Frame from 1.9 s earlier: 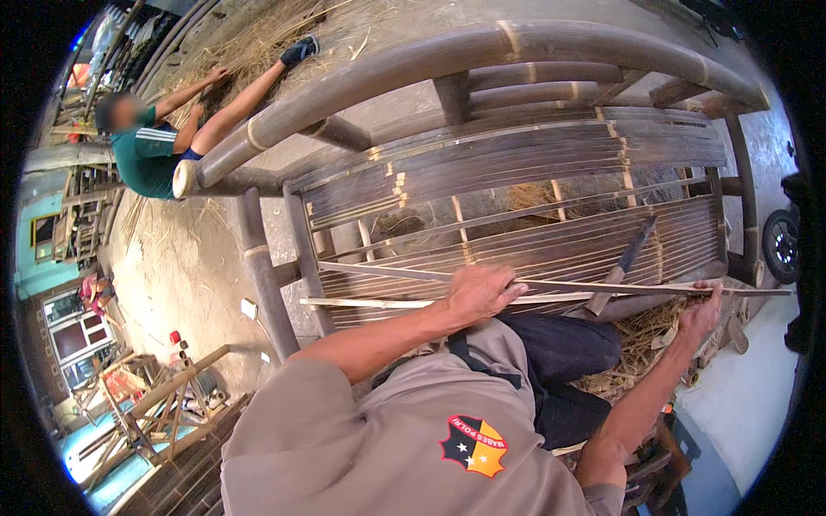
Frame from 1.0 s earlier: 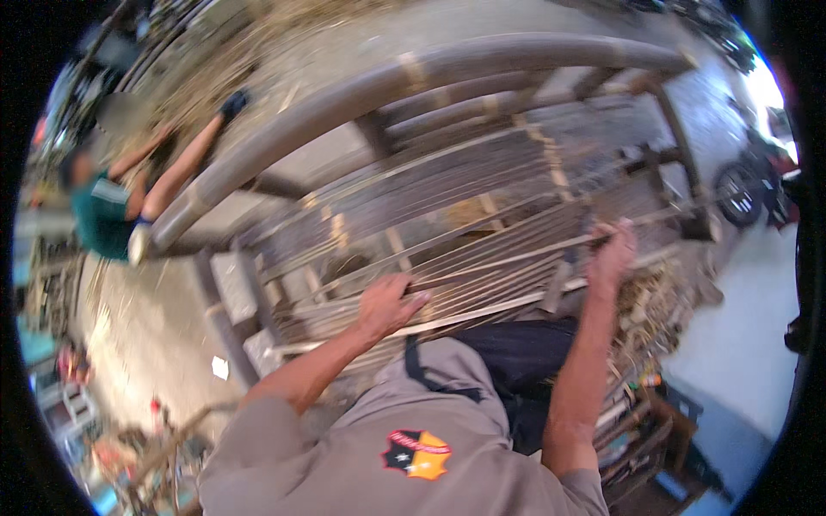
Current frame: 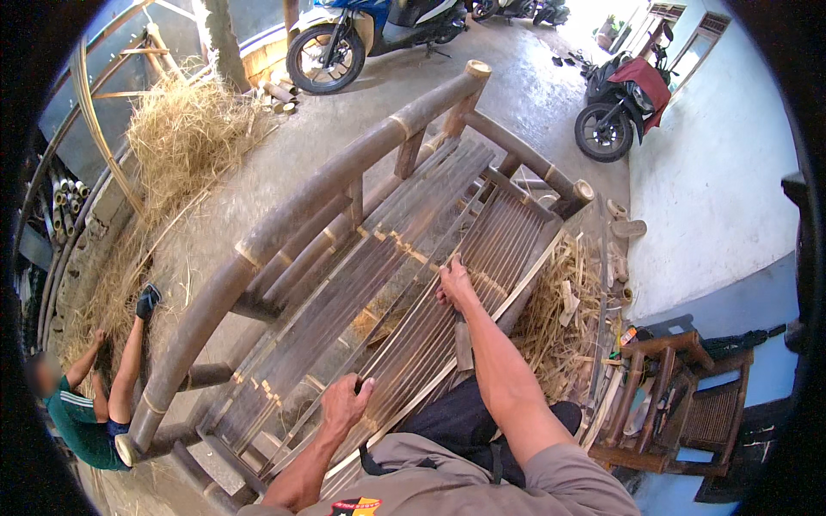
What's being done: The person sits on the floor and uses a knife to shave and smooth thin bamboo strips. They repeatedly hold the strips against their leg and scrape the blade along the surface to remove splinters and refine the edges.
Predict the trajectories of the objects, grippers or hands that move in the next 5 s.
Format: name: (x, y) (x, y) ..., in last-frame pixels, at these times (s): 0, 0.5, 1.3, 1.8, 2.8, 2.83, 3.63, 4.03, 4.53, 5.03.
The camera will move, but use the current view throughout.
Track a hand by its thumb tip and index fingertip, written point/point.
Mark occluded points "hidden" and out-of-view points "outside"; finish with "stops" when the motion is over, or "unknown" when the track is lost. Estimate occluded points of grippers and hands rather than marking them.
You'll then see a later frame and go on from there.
dark thin bamboo strip: (403, 322) (405, 316) (411, 297) (413, 293) hidden hidden hidden hidden hidden hidden
long bamboo strip with pale inner side: (440, 375) (440, 375) (440, 375) (440, 375) (453, 349) (452, 348) (448, 289) (554, 274) (712, 385) (598, 359)
long knife with wooden handle: (461, 325) (461, 325) (461, 309) (482, 346) (579, 383) (579, 384) (551, 432) (522, 472) (530, 485) (502, 449)
left hand: (373, 382)/(358, 391) (372, 383)/(361, 381) (381, 340)/(373, 337) (379, 340)/(370, 334) (442, 367)/(437, 359) (441, 365)/(437, 358) (453, 298)/(440, 294) (566, 274)/(555, 278) (717, 412)/(716, 389) (601, 373)/(601, 355)
right hand: (442, 268)/(457, 254) (438, 263)/(450, 256) (454, 354)/(471, 335) (481, 353)/(474, 354) (563, 397)/(556, 398) (562, 398)/(555, 399) (524, 443)/(520, 438) (493, 467)/(498, 467) (507, 471)/(512, 473) (489, 442)/(485, 446)

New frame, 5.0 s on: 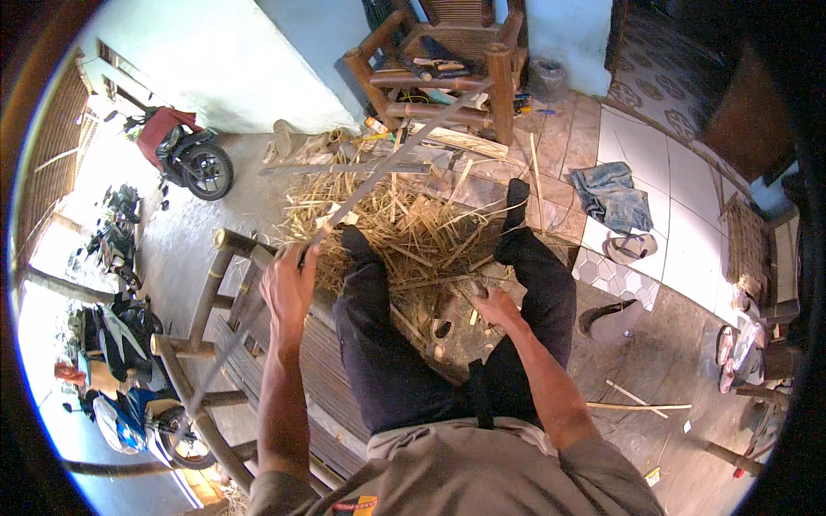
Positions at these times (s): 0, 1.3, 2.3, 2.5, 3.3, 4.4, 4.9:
long bamboo strip with pale inner side: (302, 255) (292, 254) (256, 264) (269, 298) (181, 282) (245, 249) (250, 238)
long knife with wooden handle: (475, 286) (429, 214) (448, 262) (454, 248) (399, 278) (347, 269) (351, 265)
left hand: (315, 248)/(304, 247) (289, 265)/(286, 265) (273, 259)/(265, 262) (317, 288)/(306, 291) (127, 274)/(144, 262) (182, 261)/(229, 261) (177, 242)/(221, 254)
right hand: (474, 296)/(486, 293) (436, 233)/(440, 235) (447, 306)/(452, 311) (450, 302)/(462, 282) (398, 295)/(408, 281) (337, 298)/(353, 283) (352, 287)/(371, 278)

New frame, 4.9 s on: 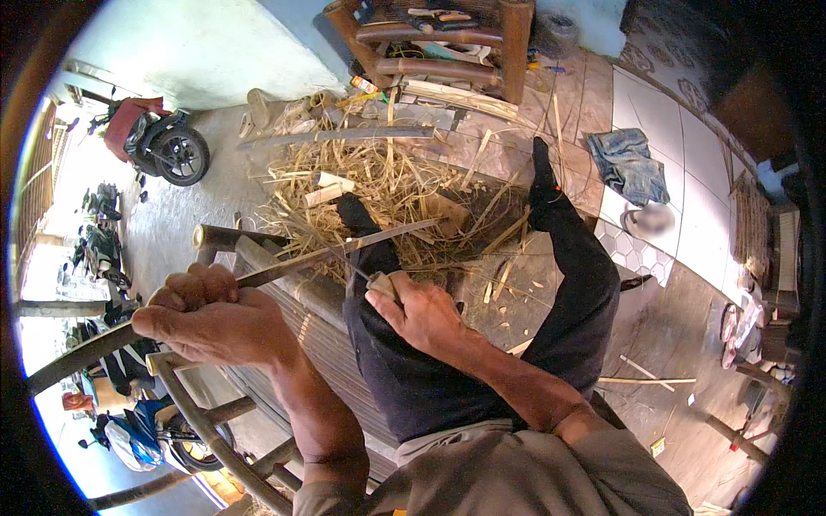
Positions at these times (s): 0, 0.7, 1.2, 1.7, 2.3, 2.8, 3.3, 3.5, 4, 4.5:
long bamboo strip with pale inner side: (226, 289) (244, 263) (241, 255) (248, 252) (249, 252) (211, 266) (213, 303) (213, 307) (233, 289) (235, 274)
long knife with wooden handle: (361, 273) (365, 265) (419, 248) (438, 238) (469, 244) (452, 252) (347, 284) (341, 275) (372, 263) (352, 266)
left hand: (129, 328)/(193, 318) (116, 287)/(165, 288) (117, 261)/(149, 269) (125, 258)/(149, 263) (126, 266)/(150, 267) (122, 297)/(151, 273) (136, 334)/(194, 317) (135, 340)/(192, 324) (129, 330)/(182, 322) (117, 312)/(165, 309)
right hand: (367, 304)/(388, 285) (393, 279)/(408, 270) (427, 254)/(445, 252) (446, 256)/(460, 256) (476, 257)/(488, 255) (455, 267)/(472, 262) (334, 330)/(359, 310) (359, 309)/(382, 296) (386, 290)/(401, 284) (391, 284)/(404, 278)

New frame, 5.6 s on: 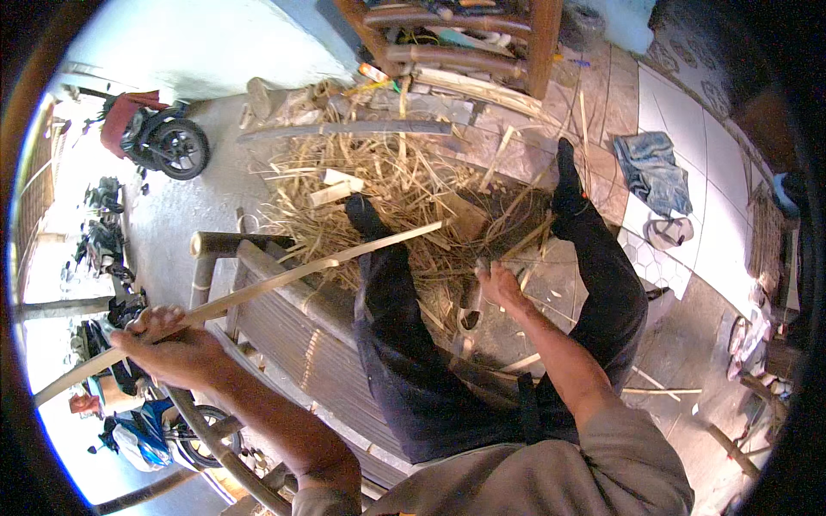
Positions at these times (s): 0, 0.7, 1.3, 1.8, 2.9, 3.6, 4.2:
long bamboo strip with pale inner side: (206, 311) (244, 400) (258, 396) (223, 369) (247, 382) (243, 349) (303, 253)
long knife with wooden handle: (475, 255) (409, 290) (405, 310) (343, 324) (406, 284) (434, 261) (402, 244)
left hand: (111, 345)/(147, 337) (150, 426)/(198, 389) (163, 434)/(200, 370) (146, 381)/(174, 328) (159, 425)/(183, 352) (133, 393)/(150, 354) (243, 265)/(295, 256)
right hand: (475, 270)/(489, 269) (423, 317)/(436, 305) (415, 350)/(431, 330) (392, 374)/(411, 344) (405, 325)/(428, 306) (428, 285)/(447, 288) (411, 267)/(426, 264)

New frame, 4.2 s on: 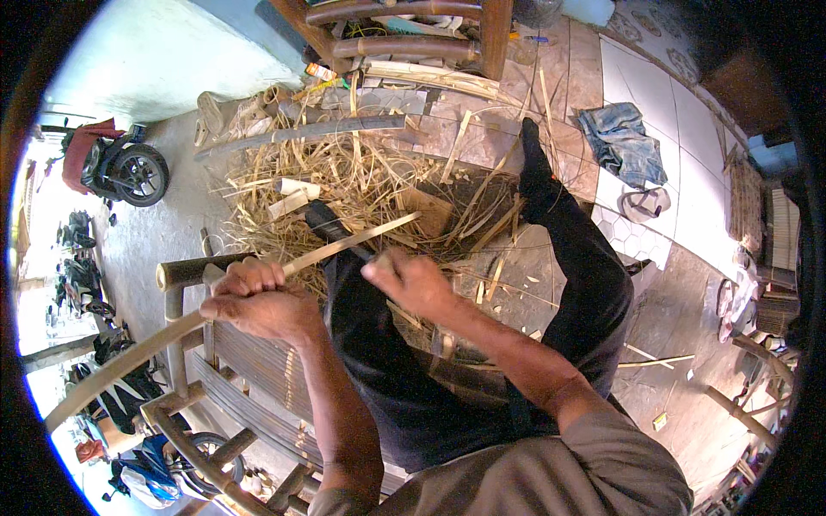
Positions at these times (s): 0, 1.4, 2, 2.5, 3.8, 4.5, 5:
long bamboo strip with pale inner side: (252, 285) (260, 265) (235, 270) (275, 265) (282, 271) (283, 260) (281, 271)
long knife with wooden handle: (361, 253) (316, 273) (412, 254) (340, 259) (425, 234) (423, 252) (437, 256)
left hand: (193, 310)/(245, 289) (200, 300)/(242, 275) (177, 295)/(217, 287) (227, 262)/(256, 252) (219, 279)/(239, 261) (215, 265)/(252, 258) (215, 274)/(253, 283)
right hand: (374, 277)/(390, 270) (352, 298)/(373, 286) (418, 264)/(437, 260) (378, 274)/(397, 273) (431, 243)/(447, 246) (439, 271)/(455, 269) (447, 265)/(465, 270)

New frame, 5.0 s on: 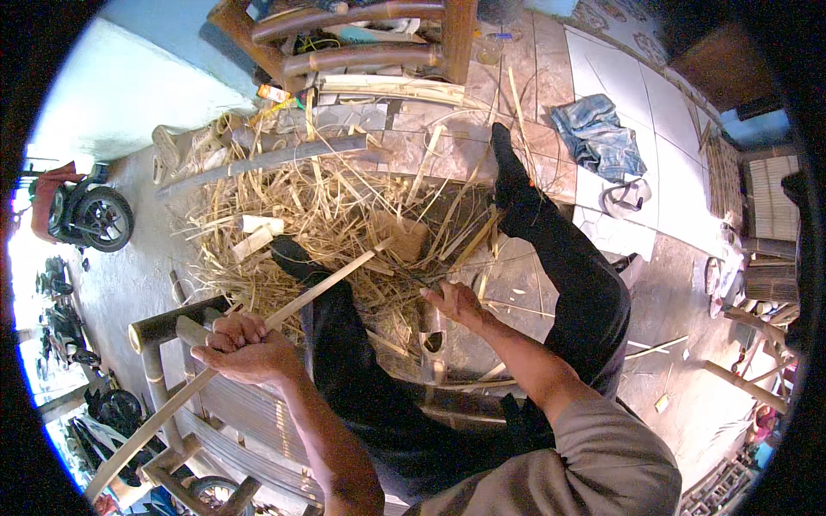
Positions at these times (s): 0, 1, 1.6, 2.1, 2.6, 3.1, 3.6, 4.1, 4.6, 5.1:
long bamboo strip with pale inner side: (252, 338) (589, 309) hidden hidden outside outside (171, 446) (175, 378) (176, 362) (178, 364)
long knife with wooden handle: (416, 280) (656, 236) (635, 308) (487, 348) (408, 380) (247, 439) (335, 310) (360, 287) (392, 278) (400, 269)
left hand: (183, 352)/(225, 356) (437, 330)/(451, 336) unknown
right hand: (427, 289)/(446, 290) (631, 295)/(590, 291) (617, 359)/(620, 323) (496, 383)/(507, 356) (425, 412)/(431, 379) (326, 455)/(339, 423) (344, 341)/(361, 326) (371, 299)/(391, 292) (394, 289)/(410, 278) (410, 279)/(426, 269)

